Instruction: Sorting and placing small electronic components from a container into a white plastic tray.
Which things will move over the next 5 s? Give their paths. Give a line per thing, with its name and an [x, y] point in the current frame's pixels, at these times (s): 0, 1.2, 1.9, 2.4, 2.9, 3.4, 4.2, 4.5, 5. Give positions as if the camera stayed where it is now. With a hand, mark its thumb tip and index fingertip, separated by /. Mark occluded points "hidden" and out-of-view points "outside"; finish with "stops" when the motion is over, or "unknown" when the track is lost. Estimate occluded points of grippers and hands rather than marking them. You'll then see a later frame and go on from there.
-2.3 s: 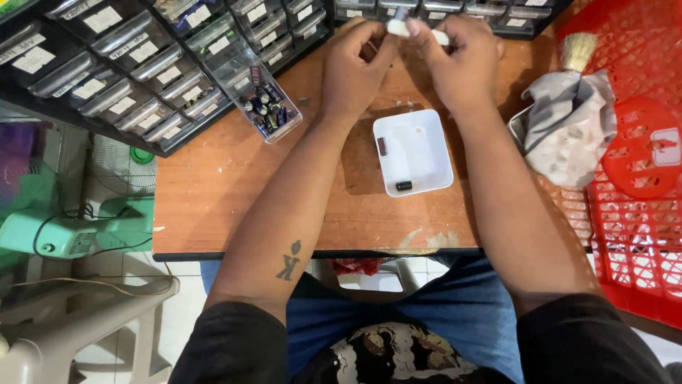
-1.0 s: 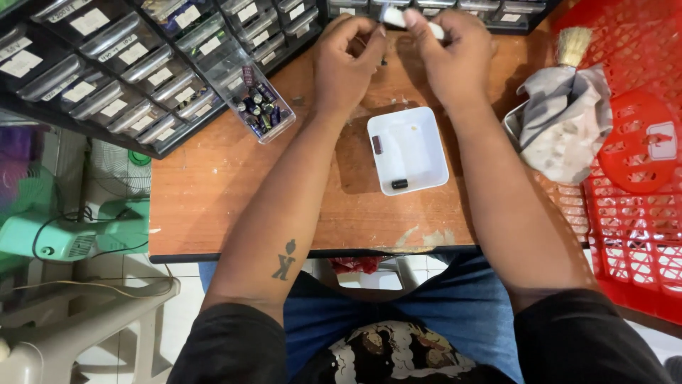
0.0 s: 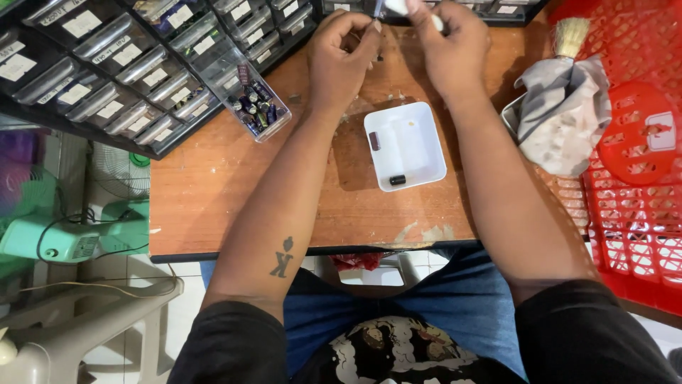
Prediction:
white toothbrush: [428, 17] [425, 27] [424, 30] [439, 14] [442, 11] [441, 14] [427, 25] [429, 21] [460, 14]
blue-grey capacitor: [378, 9] hidden [383, 10] [384, 12] [396, 13] [404, 22] [386, 12] [391, 16] [404, 30]
left hand: [377, 29]/[380, 39] [378, 36]/[372, 50] [377, 35]/[368, 53] [379, 37]/[372, 52] [385, 31]/[387, 38] [384, 34]/[389, 32] [378, 28]/[376, 25] [379, 30]/[381, 27] [390, 38]/[394, 34]
right hand: [409, 6]/[435, 44] [404, 9]/[429, 49] [405, 10]/[432, 48] outside/[447, 42] outside/[448, 50] outside/[453, 51] [420, 9]/[461, 56] [417, 14]/[450, 67] [413, 19]/[420, 21]

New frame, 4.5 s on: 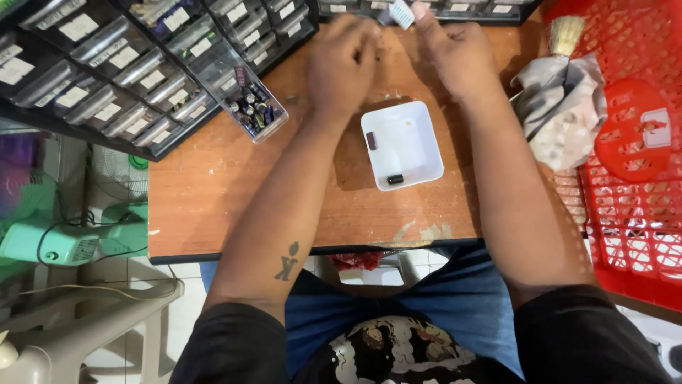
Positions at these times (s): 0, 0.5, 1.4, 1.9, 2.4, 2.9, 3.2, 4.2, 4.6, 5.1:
white toothbrush: [423, 21] [453, 14] [250, 81] [434, 69] [376, 149] [418, 37] [425, 54] [437, 15] [421, 28] [432, 18]
blue-grey capacitor: [385, 17] [398, 31] hidden hidden hidden hidden hidden hidden hidden hidden
maroon capacitor: [371, 141] [371, 141] [371, 141] [371, 141] [379, 104] [388, 62] [394, 33] [377, 23] stops
left hand: [373, 30]/[375, 27] [385, 38]/[388, 34] [385, 50]/[393, 31] [371, 31]/[379, 23] [372, 30]/[377, 24] [378, 31]/[382, 27] [395, 44]/[395, 38] [379, 34]/[377, 23] [384, 36]/[379, 25] [377, 34]/[372, 22]
right hand: [412, 14]/[444, 66] [407, 19]/[414, 21] [241, 102]/[223, 70] [412, 84]/[404, 72] [374, 156]/[374, 138] [394, 53]/[401, 22] [416, 56]/[399, 24] [441, 2]/[460, 39] [428, 8]/[452, 46] [436, 6]/[452, 42]

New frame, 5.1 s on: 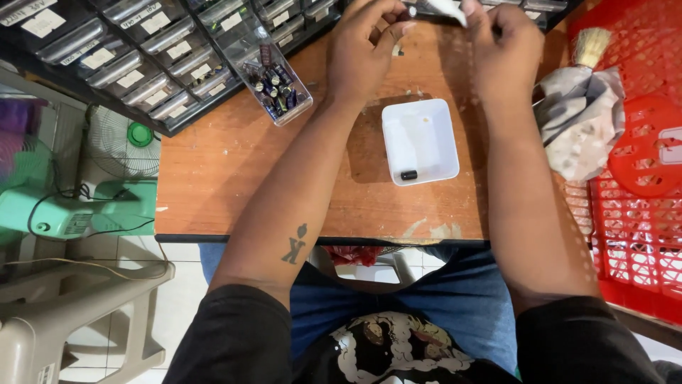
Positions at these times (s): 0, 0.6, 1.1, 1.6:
white toothbrush: [462, 17] [476, 15] [466, 23] [429, 20]
left hand: [409, 27]/[405, 15] [406, 17]/[406, 2] [400, 12]/outside [398, 12]/outside
right hand: [467, 5]/[480, 43] [461, 12]/[481, 49] [454, 13]/[480, 50] [424, 23]/[448, 58]

